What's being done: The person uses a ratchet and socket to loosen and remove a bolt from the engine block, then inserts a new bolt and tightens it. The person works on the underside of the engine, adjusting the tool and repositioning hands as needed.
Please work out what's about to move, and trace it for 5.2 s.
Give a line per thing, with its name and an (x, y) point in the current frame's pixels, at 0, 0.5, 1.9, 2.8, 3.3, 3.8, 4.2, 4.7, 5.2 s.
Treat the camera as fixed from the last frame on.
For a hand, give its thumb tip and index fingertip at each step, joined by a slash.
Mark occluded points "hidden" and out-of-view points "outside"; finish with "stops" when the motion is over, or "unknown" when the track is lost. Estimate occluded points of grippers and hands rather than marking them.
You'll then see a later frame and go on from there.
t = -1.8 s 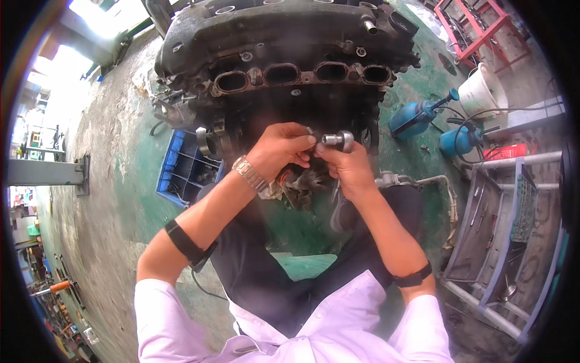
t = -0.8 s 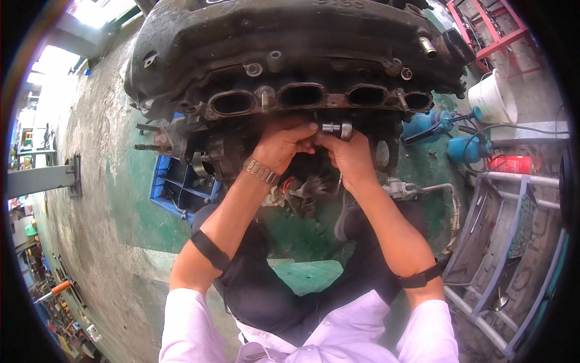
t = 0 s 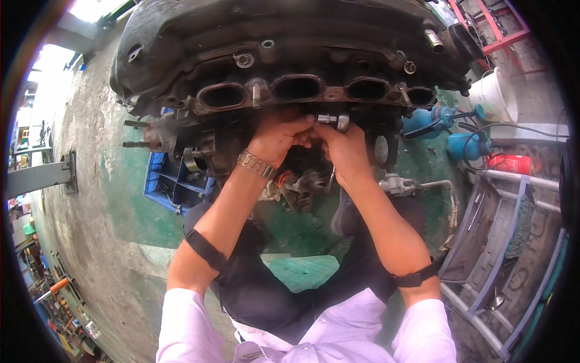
chrome ratchet with socket: (338, 123) (338, 123) (357, 154) (337, 128) (334, 127) (335, 127) stops
brass-colored bolt: hidden hidden (329, 140) (311, 119) (309, 118) (308, 117) hidden hidden hidden
left hand: (310, 119)/(312, 119) (310, 114)/(311, 123) (325, 150)/(333, 130) (312, 118)/(311, 122) (310, 115)/(308, 124) (309, 117)/(310, 119) (307, 116)/(310, 118) (303, 115)/(309, 117) (304, 112)/(308, 115)
right hand: (318, 125)/(314, 125) (318, 126)/(314, 126) (337, 156)/(339, 145) (318, 129)/(315, 128) (315, 131)/(312, 127) (315, 130)/(314, 126) (316, 127)/(315, 124) (320, 120)/(319, 126) (317, 125)/(314, 122)

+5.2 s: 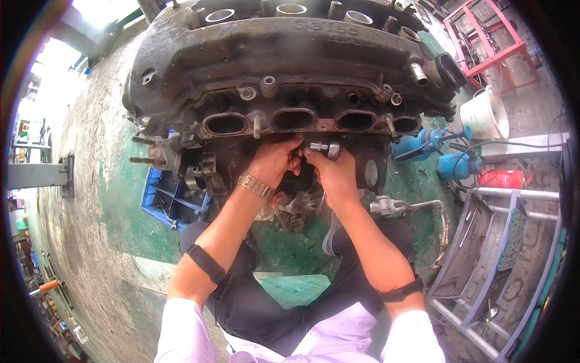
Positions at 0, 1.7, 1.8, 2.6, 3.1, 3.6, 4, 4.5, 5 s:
chrome ratchet with socket: (329, 150) (332, 143) (332, 144) (332, 142) (333, 140) (323, 137) (335, 136) stops
left hand: (299, 138)/(303, 141) (302, 141)/(303, 150) (303, 140)/(303, 149) (304, 133)/(304, 137) (306, 133)/(309, 135) (298, 133)/(305, 134) (313, 128)/(315, 133) (309, 125)/(313, 133) (307, 129)/(311, 133)
right hand: (310, 151)/(308, 148) (311, 148)/(312, 150) (311, 147)/(313, 148) (311, 141)/(314, 144) (312, 142)/(315, 145) (307, 143)/(310, 135) (316, 138)/(318, 139) (318, 138)/(317, 135) (310, 140)/(315, 141)

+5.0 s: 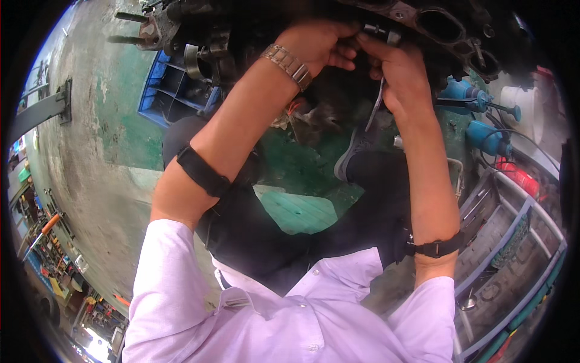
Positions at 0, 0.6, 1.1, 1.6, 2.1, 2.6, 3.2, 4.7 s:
chrome ratchet with socket: (389, 36) (390, 44) stops
left hand: (357, 26)/(360, 33) (352, 37)/(353, 39) (353, 32)/(351, 39) (346, 31)/(349, 38) (344, 33)/(348, 39) (343, 34)/(347, 43) (348, 36)/(351, 45) (353, 30)/(347, 35)

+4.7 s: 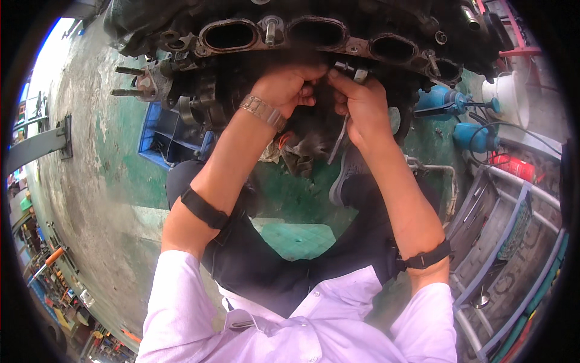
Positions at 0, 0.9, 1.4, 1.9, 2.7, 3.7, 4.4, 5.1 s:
left hand: (323, 65)/(319, 71) (322, 85)/(324, 82) (323, 71)/(325, 76) (315, 64)/(319, 67) (317, 69)/(327, 77) (318, 67)/(328, 75) (316, 69)/(328, 74) (316, 64)/(329, 70)

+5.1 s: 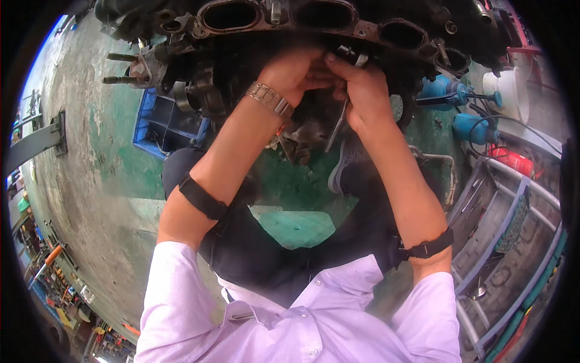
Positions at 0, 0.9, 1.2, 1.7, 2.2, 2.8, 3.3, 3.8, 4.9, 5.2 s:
left hand: (318, 49)/(331, 55) (318, 49)/(331, 54) (318, 48)/(330, 53) (319, 50)/(332, 54) (319, 50)/(331, 55) (305, 55)/(318, 61) (316, 60)/(325, 66) (324, 57)/(328, 67) (319, 55)/(324, 63) (317, 58)/(317, 64)
right hand: (332, 57)/(331, 59) (333, 55)/(333, 58) (333, 57)/(331, 58) (334, 56)/(330, 57) (334, 56)/(331, 59) (342, 63)/(339, 63) (356, 69)/(363, 51) stops

